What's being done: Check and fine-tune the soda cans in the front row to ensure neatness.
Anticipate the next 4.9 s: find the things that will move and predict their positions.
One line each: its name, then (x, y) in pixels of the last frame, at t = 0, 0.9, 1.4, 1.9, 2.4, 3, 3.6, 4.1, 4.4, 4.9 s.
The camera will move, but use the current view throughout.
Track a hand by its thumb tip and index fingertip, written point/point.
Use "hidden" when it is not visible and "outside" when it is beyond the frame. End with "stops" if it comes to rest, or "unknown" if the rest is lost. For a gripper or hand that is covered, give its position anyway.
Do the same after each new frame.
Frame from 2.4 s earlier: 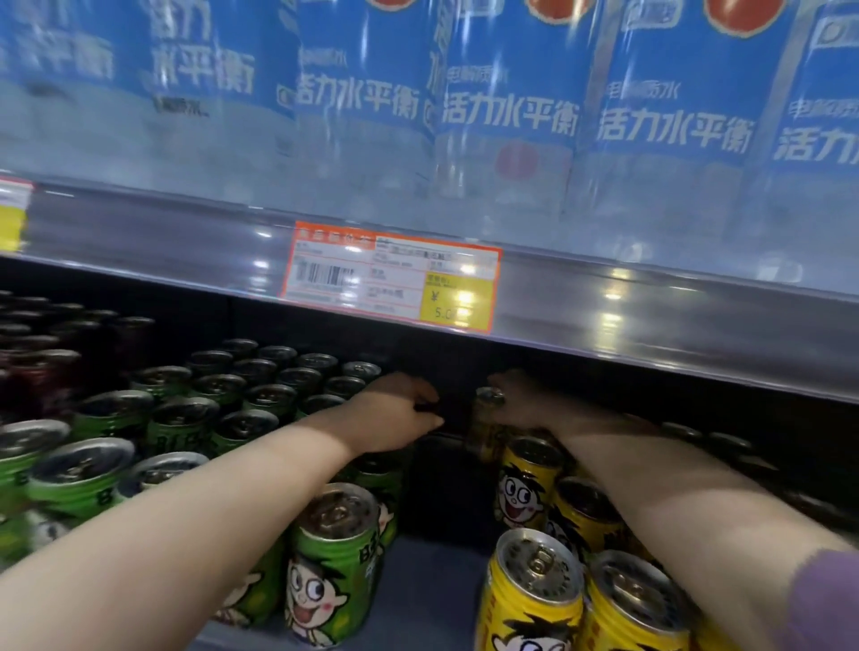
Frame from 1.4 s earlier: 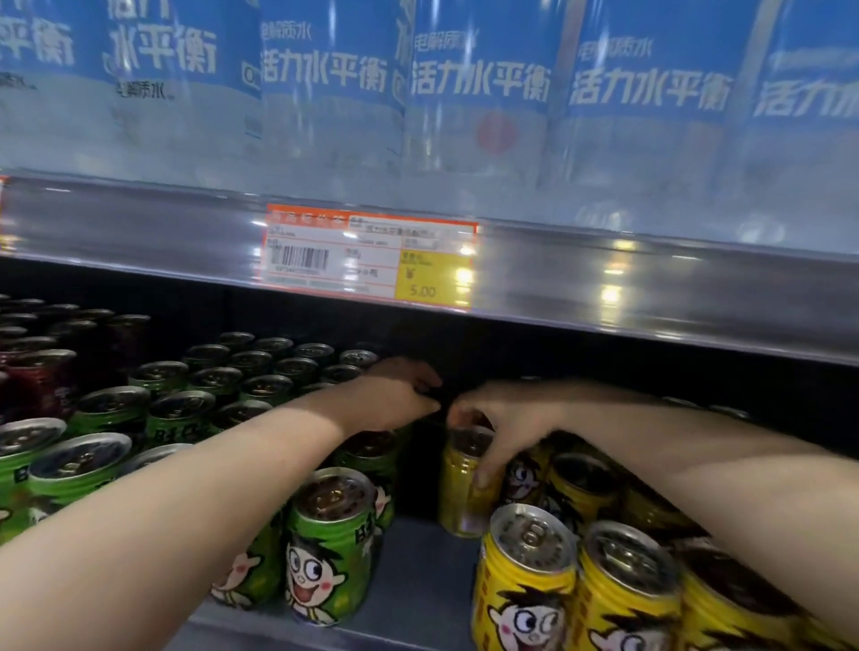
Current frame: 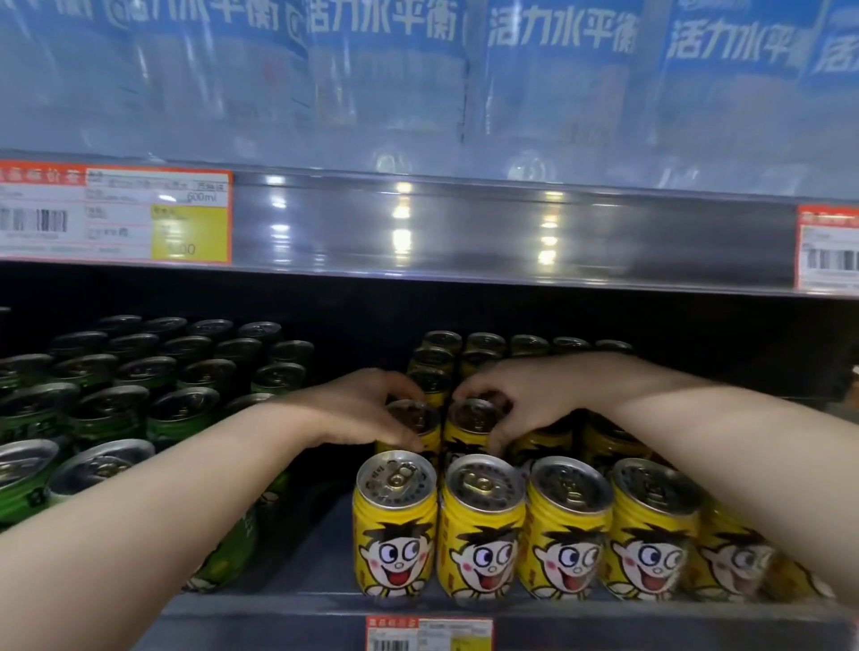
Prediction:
yellow cartoon-face can: hidden (688, 399) (688, 399) (688, 399) (688, 399) (688, 399) (674, 403) (735, 433) (752, 446) (731, 442)
left hand: (429, 443)/(433, 394) (519, 592)/(504, 433) (595, 546)/(533, 414) (563, 537)/(571, 448) (623, 571)/(566, 456) (705, 480)/(624, 408) (703, 482)/(629, 429) stops
right hand: (479, 442)/(444, 386) (567, 564)/(523, 434) (819, 519)/(717, 419) (749, 557)/(719, 465) (782, 556)/(718, 465) (672, 457)/(645, 402) (684, 415)/(661, 385) (753, 469)/(714, 408) (821, 492)/(717, 414) (762, 437)/(709, 394)

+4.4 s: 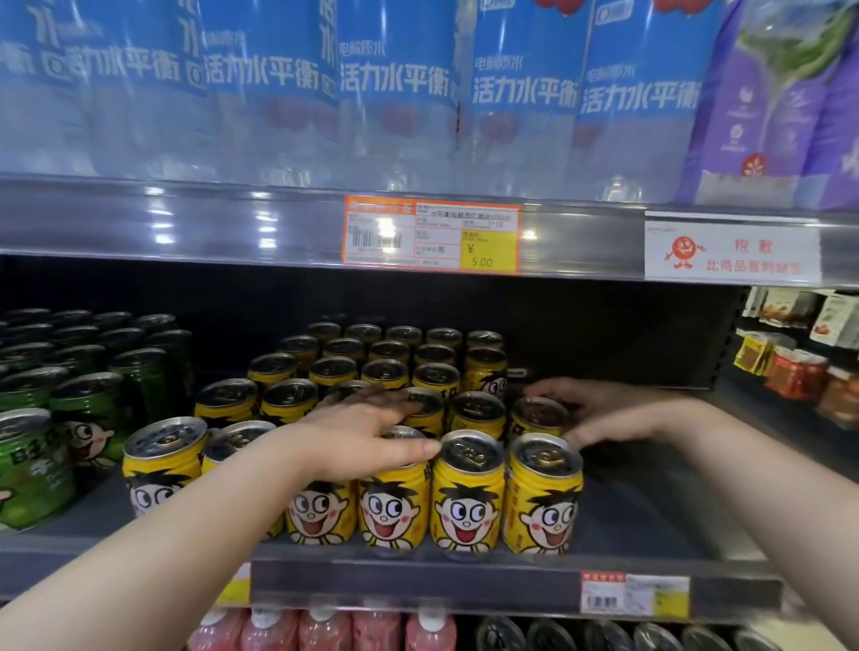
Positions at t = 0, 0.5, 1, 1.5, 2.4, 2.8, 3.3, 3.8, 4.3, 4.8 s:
yellow cartoon-face can: (485, 341) (485, 341) (485, 341) (485, 341) (510, 367) (542, 388) stops
left hand: (439, 445)/(429, 401) (440, 442)/(428, 400) (435, 443)/(426, 398) (435, 442)/(428, 397) (435, 439)/(424, 400) (440, 438)/(428, 398) (439, 437)/(427, 398) (439, 440)/(423, 400) (380, 357)/(383, 354) (189, 509)/(196, 407)
right hand: (552, 455)/(515, 392) (535, 411)/(509, 374) (474, 377)/(478, 340) (497, 387)/(485, 371) (510, 378)/(502, 348) (553, 412)/(528, 388) (536, 380)/(538, 362) (563, 374)/(538, 395) (520, 353)/(522, 352) (269, 495)/(292, 407)

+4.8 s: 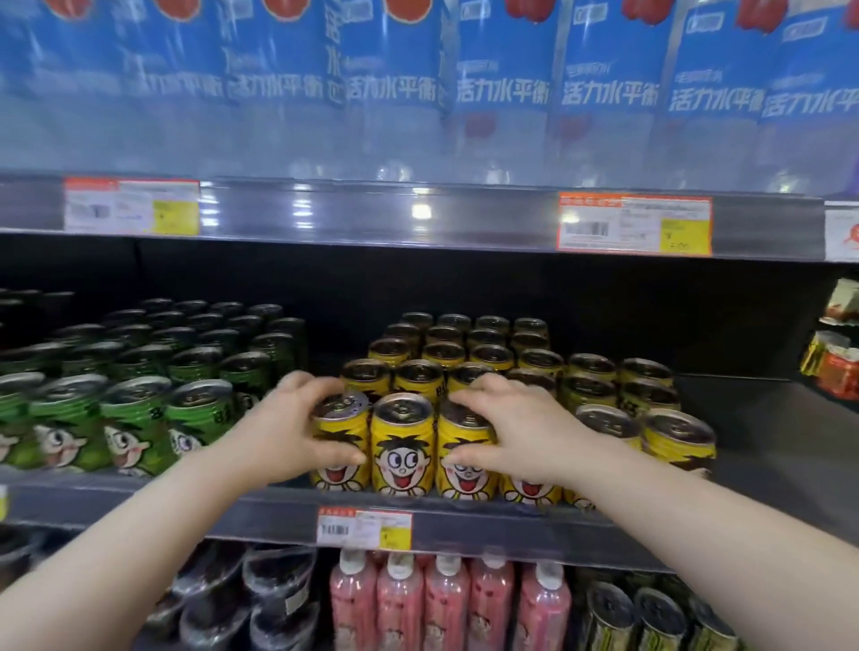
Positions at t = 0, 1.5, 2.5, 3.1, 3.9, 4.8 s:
yellow cartoon-face can: (340, 442) (326, 419) (338, 437) stops
left hand: (378, 461)/(351, 380) (447, 441)/(465, 377) (373, 451)/(323, 352) (370, 461)/(343, 375) (368, 460)/(343, 375) (353, 467)/(339, 395)
right hand: (440, 453)/(439, 381) (626, 479)/(624, 388) (414, 384)/(416, 346) (429, 386)/(425, 348) (488, 382)/(503, 363) (447, 452)/(427, 384)

